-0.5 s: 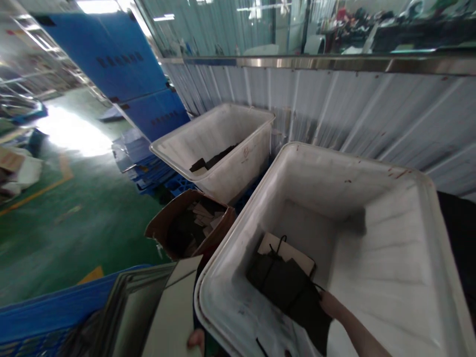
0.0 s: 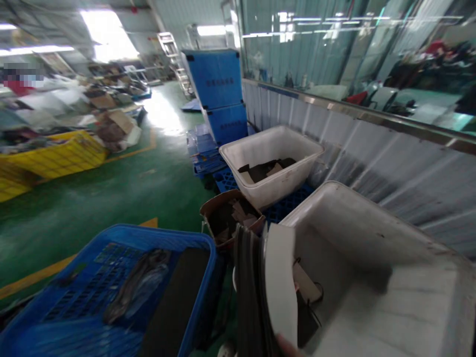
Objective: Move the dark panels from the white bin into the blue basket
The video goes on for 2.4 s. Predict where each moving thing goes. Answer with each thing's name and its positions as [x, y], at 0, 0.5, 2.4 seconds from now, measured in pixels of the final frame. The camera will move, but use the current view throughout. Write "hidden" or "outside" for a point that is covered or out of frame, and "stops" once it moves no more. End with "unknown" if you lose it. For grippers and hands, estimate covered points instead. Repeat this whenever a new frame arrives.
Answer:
stack of dark curved panels: hidden [130, 351] [174, 309]
clear plastic bag of brown pieces: [139, 285] [139, 285] [122, 285]

